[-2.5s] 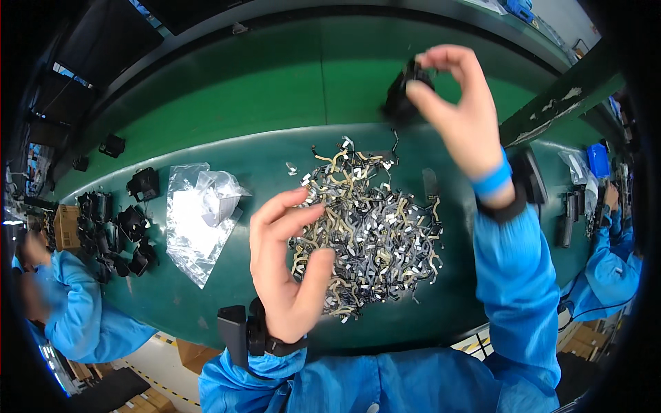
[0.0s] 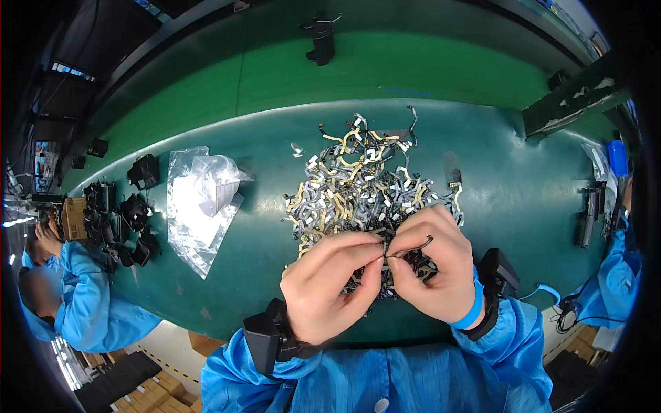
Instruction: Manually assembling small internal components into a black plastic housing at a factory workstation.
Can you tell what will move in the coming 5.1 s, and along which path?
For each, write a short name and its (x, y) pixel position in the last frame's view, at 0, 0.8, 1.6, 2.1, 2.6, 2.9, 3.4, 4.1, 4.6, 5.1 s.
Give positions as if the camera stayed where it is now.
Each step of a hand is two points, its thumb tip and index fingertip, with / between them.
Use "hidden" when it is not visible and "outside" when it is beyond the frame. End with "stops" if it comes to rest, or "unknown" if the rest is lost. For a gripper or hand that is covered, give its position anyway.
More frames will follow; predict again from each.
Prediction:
black and gold flex cable: (409, 249) (435, 233) (427, 236) (429, 236) (427, 238) (426, 237) (433, 238) (421, 237) (385, 270) (330, 266)
left hand: (373, 260)/(377, 247) (198, 203)/(194, 201) (256, 241)/(261, 239) (250, 220)/(249, 216) (230, 229)/(227, 229) (196, 201)/(193, 196) (186, 193)/(192, 184) (335, 287)/(333, 278) (357, 286)/(367, 286) (329, 263)/(325, 264)
right hand: (395, 261)/(398, 251) (409, 251)/(412, 246) (410, 259)/(408, 255) (414, 258)/(413, 255) (414, 262)/(411, 259) (414, 258)/(414, 258) (418, 257)/(418, 255) (416, 253)/(407, 258) (389, 286)/(379, 295) (583, 253)/(600, 207)

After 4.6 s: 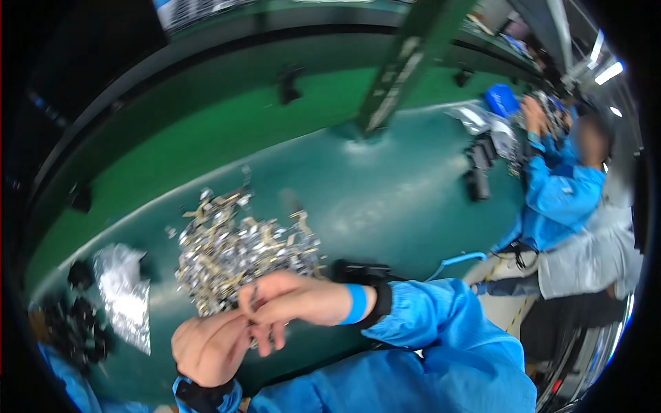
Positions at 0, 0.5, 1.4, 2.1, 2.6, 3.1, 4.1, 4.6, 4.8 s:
black plastic housing: (477, 185) (477, 185) (288, 293) (241, 259) (276, 246) (270, 248) (254, 262) (254, 271) (255, 271)
black and gold flex cable: (253, 301) (220, 311) hidden hidden (190, 293) (238, 245) (231, 251) (246, 244) (248, 248)
left hand: (244, 320)/(241, 317) (219, 309)/(214, 310) (253, 293)/(201, 252) (224, 272)/(174, 251) (215, 346)/(183, 287) (202, 323)/(249, 265) (193, 333)/(226, 268) (222, 322)/(237, 269) (238, 326)/(236, 275)
right hand: (256, 313)/(257, 322) (492, 205)/(488, 157) (264, 243)/(243, 274) (257, 303)/(247, 258) (264, 283)/(273, 215) (260, 289)/(288, 222) (265, 292)/(247, 240) (260, 305)/(243, 249) (267, 297)/(236, 258)

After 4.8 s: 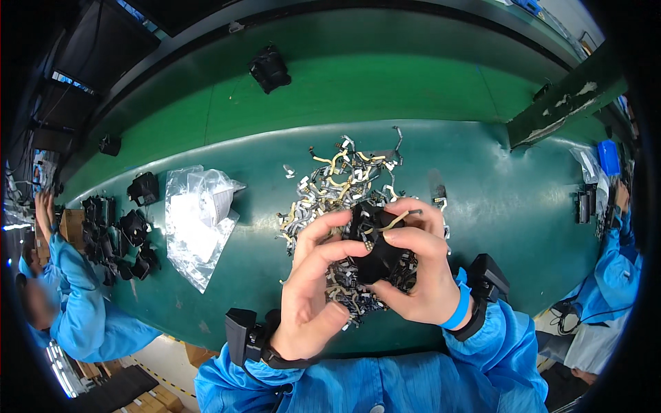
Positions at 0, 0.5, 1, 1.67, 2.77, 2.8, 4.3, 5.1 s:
black plastic housing: (374, 245) (364, 252) (380, 253) (401, 277) (360, 274) (360, 274) (370, 277) (385, 284)
black and gold flex cable: (393, 222) (389, 241) (384, 259) (385, 258) (369, 260) (369, 261) (376, 259) hidden
left hand: (355, 308)/(366, 248) (381, 298)/(356, 250) (370, 289)/(349, 256) (368, 320)/(359, 265) (364, 289)/(357, 289) (364, 290)/(356, 290) (348, 288)/(344, 277) (356, 302)/(357, 288)
right hand: (377, 277)/(384, 231) (373, 284)/(364, 251) (401, 274)/(403, 242) (417, 267)/(413, 256) (382, 303)/(380, 276) (383, 303)/(380, 278) (389, 302)/(388, 293) (390, 305)/(384, 265)

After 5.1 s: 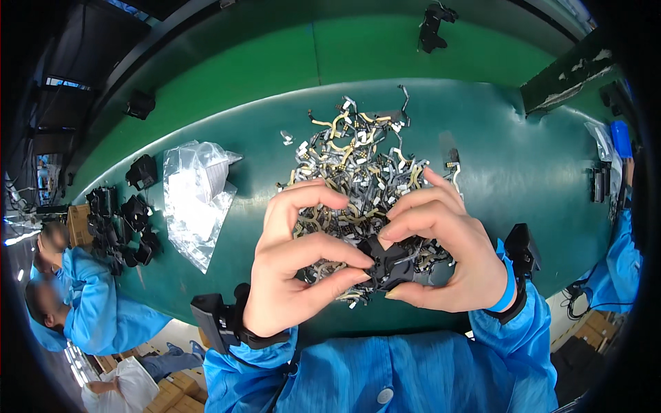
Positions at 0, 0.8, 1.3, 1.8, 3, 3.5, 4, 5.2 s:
black plastic housing: (388, 262) (379, 270) (378, 271) (429, 124) outside stops
black and gold flex cable: hidden hidden hidden hidden hidden hidden (361, 216) (271, 200)
left hand: (360, 279)/(361, 264) (367, 287)/(368, 274) (367, 285)/(368, 272) (329, 264)/(306, 233) (284, 193)/(286, 182) (323, 206)/(321, 196) (351, 226)/(346, 216) (288, 207)/(282, 201)
right hand: (399, 282)/(391, 238) (414, 262)/(425, 254) (402, 258)/(415, 223) (445, 134)/(448, 125) (426, 164)/(433, 157) (429, 176)/(426, 166) (381, 214)/(378, 197) (579, 172)/(589, 162)

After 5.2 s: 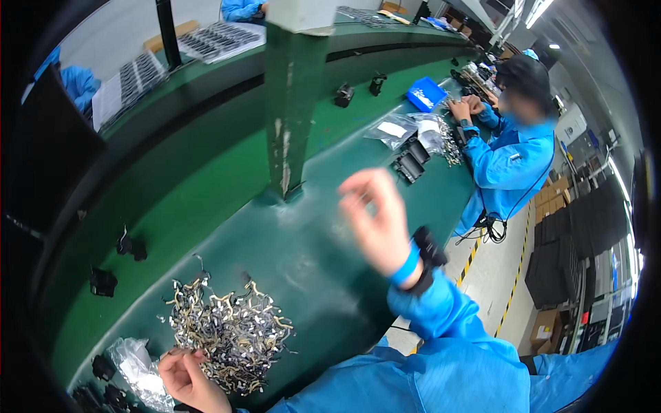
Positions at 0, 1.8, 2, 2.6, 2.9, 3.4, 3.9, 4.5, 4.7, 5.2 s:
black and gold flex cable: (176, 353) (183, 354) (185, 352) (193, 355) (197, 357) (205, 360) (220, 341) (227, 338) (229, 339) (233, 334)
black plastic housing: (344, 95) (344, 95) (333, 104) (350, 158) (342, 230) (319, 246) stops
left hand: (186, 353)/(181, 351) (192, 356)/(186, 355) (197, 356)/(189, 355) (195, 355)/(191, 357) (207, 349)/(198, 345) (210, 366)/(194, 364) (217, 357)/(207, 350) (223, 354)/(212, 348) (226, 354)/(215, 347) (227, 357)/(218, 350)
right hand: (352, 206)/(355, 192) (368, 186)/(370, 157) (322, 125)/(336, 87) (351, 174)/(356, 130) (347, 247)/(341, 193) (233, 367)/(219, 352) (235, 353)/(220, 337) (232, 346)/(229, 344) (234, 348)/(231, 348) (237, 347)/(239, 343)

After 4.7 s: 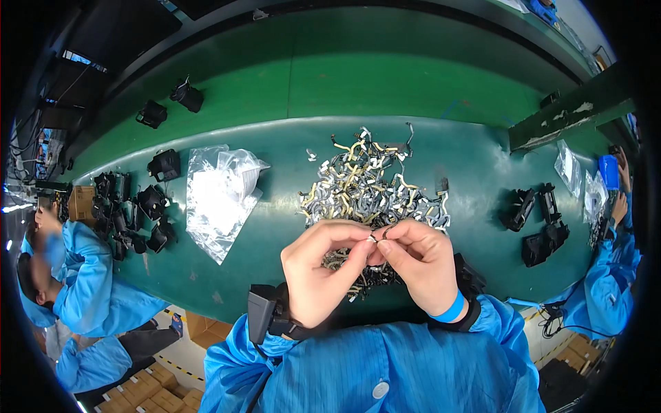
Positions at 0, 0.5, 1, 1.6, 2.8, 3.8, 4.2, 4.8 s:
black and gold flex cable: (385, 231) (394, 229) (397, 233) (391, 238) (419, 214) (373, 282) (363, 287) (286, 247)
left hand: (365, 244)/(364, 229) (365, 248)/(369, 236) (361, 251)/(369, 240) (361, 252)/(362, 242) (217, 181)/(223, 173) (358, 307)/(369, 298) (347, 319)/(357, 309) (261, 251)/(259, 247)
right hand: (380, 244)/(378, 241) (381, 244)/(387, 242) (378, 249)/(389, 245) (376, 253)/(385, 248) (408, 235)/(416, 232) (379, 294)/(381, 305) (368, 299)/(368, 310) (368, 244)/(368, 239)

